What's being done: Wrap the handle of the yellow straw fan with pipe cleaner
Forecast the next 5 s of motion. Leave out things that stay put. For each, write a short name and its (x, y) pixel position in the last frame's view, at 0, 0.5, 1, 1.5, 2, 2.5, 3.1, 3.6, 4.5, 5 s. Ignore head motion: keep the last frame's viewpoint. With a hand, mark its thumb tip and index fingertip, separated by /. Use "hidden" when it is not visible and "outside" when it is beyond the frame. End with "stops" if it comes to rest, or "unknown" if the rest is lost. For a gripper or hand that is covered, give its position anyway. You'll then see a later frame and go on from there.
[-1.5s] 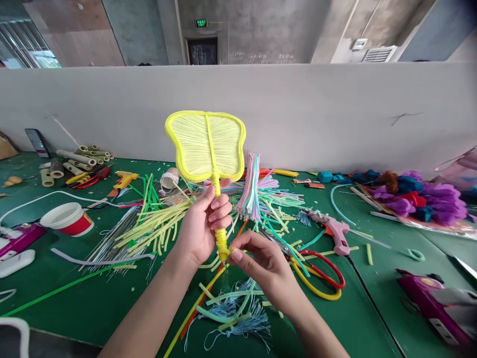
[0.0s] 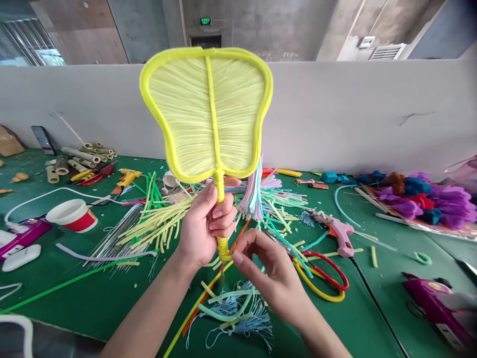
yellow straw fan: (211, 119) (200, 124) (227, 129) (212, 125) (212, 155) (127, 138) (146, 89) (179, 91) (187, 148) (200, 157)
yellow pipe cleaner: (224, 256) (223, 256) (222, 260) (226, 258) (227, 257) (240, 249) (222, 226) (225, 235) (221, 252) (224, 260)
left hand: (217, 185)/(235, 183) (211, 183)/(218, 168) (225, 189)/(241, 186) (215, 185)/(226, 180) (214, 191)/(217, 186) (194, 183)/(199, 185) (208, 186)/(209, 191) (215, 187)/(219, 191) (202, 186)/(210, 179) (211, 192)/(213, 184)
right hand: (233, 254)/(236, 257) (239, 241)/(236, 248) (235, 258)/(240, 265) (235, 242)/(229, 241) (242, 249)/(232, 250) (236, 270)/(230, 274) (264, 242)/(265, 235) (234, 236)/(240, 250) (246, 251)/(239, 240) (221, 264)/(223, 268)

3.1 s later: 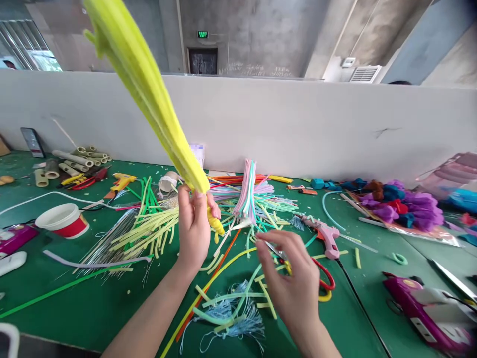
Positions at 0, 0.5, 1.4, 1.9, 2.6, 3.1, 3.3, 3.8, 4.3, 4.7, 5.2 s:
yellow straw fan: (153, 104) (181, 107) (186, 156) (198, 163) (144, 132) (153, 133) (155, 128) (182, 143) (155, 150) (163, 148) (179, 141)
yellow pipe cleaner: (218, 228) (220, 237) (217, 253) (219, 260) (223, 235) (225, 235) (222, 235) (216, 264) (223, 235) (214, 248) (209, 252)
left hand: (205, 191)/(206, 196) (212, 192)/(215, 195) (199, 191)/(207, 184) (207, 197)/(210, 189) (200, 187)/(204, 192) (206, 191)/(205, 197) (206, 189)/(208, 194) (199, 193)/(201, 191) (221, 193)/(213, 193) (211, 191)/(194, 214) (212, 195)/(193, 213)
right hand: (256, 243)/(257, 236) (229, 238)/(234, 252) (240, 252)/(233, 241) (216, 264)/(218, 269) (244, 246)/(240, 233) (229, 243)/(226, 239) (226, 244)/(224, 245) (220, 265)/(212, 277) (224, 244)/(225, 248) (210, 259)/(216, 256) (212, 261)/(213, 260)

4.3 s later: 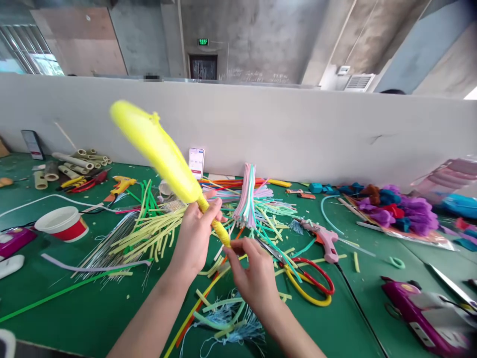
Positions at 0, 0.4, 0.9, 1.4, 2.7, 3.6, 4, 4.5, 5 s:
yellow straw fan: (160, 154) (169, 153) (184, 146) (180, 161) (195, 161) (196, 172) (181, 166) (201, 166) (208, 163)
yellow pipe cleaner: (224, 238) (215, 251) (212, 255) (210, 254) (215, 266) (225, 240) (221, 238) (218, 244) hidden
left hand: (224, 196)/(216, 197) (214, 194)/(197, 217) (215, 199)/(196, 216) (208, 194)/(192, 210) (215, 204)/(200, 218) (222, 199)/(221, 210) (224, 201)/(212, 222) (227, 209)/(212, 223) (218, 200)/(230, 200)
right hand: (225, 247)/(226, 251) (212, 262)/(218, 259) (215, 264)/(215, 263) (213, 259)/(210, 267) (221, 247)/(210, 265) (216, 242)/(219, 245) (221, 242)/(219, 249) (214, 245)/(215, 257) (224, 236)/(218, 250)

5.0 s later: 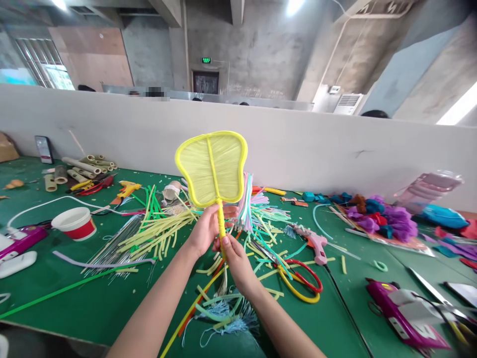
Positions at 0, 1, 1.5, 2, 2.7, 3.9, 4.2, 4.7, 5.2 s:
yellow straw fan: (212, 171) (220, 177) (236, 182) (303, 179) (259, 187) (226, 200) (232, 197) (239, 201) (248, 191)
left hand: (220, 203)/(230, 203) (215, 205)/(217, 203) (225, 208)/(224, 213) (206, 202)/(214, 211) (207, 202)/(216, 212) (224, 211)/(220, 200) unknown
right hand: (224, 235)/(218, 249) (231, 227)/(221, 232) (223, 242)/(224, 228) (265, 218)/(273, 234) (246, 224)/(256, 238) (227, 234)/(233, 249) (239, 228)/(240, 237) (246, 225)/(242, 235) (243, 229)/(243, 229)

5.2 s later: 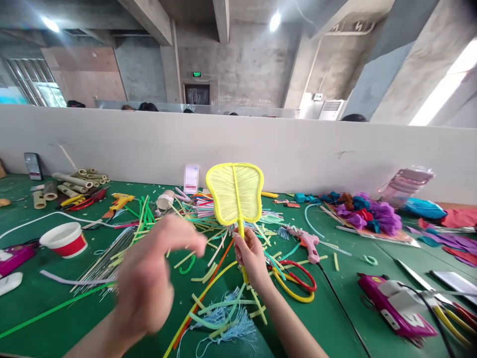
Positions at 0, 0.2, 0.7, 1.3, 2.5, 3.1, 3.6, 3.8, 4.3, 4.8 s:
yellow straw fan: (236, 195) (227, 201) (214, 208) (200, 208) (195, 216) (195, 220) stops
short pale yellow-green pipe cleaner: hidden hidden hidden hidden (204, 274) (210, 278) (215, 249) (212, 251) (211, 247) (226, 243)
right hand: (234, 232)/(234, 233) (228, 237)/(228, 240) (213, 248)/(211, 249) (205, 255)/(202, 253) (206, 277)/(202, 275) (218, 275)/(218, 276) (219, 253)/(219, 253) (217, 255)/(213, 254) (217, 252)/(215, 254) (219, 242)/(216, 242)

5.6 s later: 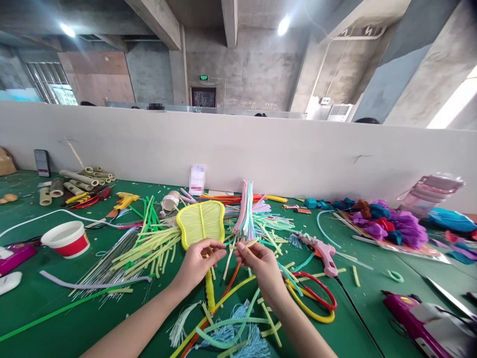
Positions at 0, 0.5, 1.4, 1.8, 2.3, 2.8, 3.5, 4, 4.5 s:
short pale yellow-green pipe cleaner: (247, 245) (238, 252) (228, 259) (243, 245) (236, 252) (228, 259) (234, 253) (229, 254) (239, 245)
left hand: (227, 249)/(226, 249) (225, 244)/(223, 248) (228, 262)/(226, 265) (225, 245)/(224, 249) (222, 243)/(221, 248) (231, 262)/(226, 269) (223, 244)/(222, 246) (227, 253)/(224, 258) (227, 254)/(228, 255)
right hand: (237, 242)/(235, 248) (230, 250)/(226, 248) (227, 255)/(234, 265) (235, 241)/(233, 253) (225, 249)/(221, 255) (225, 255)/(231, 263) (227, 251)/(224, 254) (226, 253)/(231, 263) (233, 249)/(235, 259)

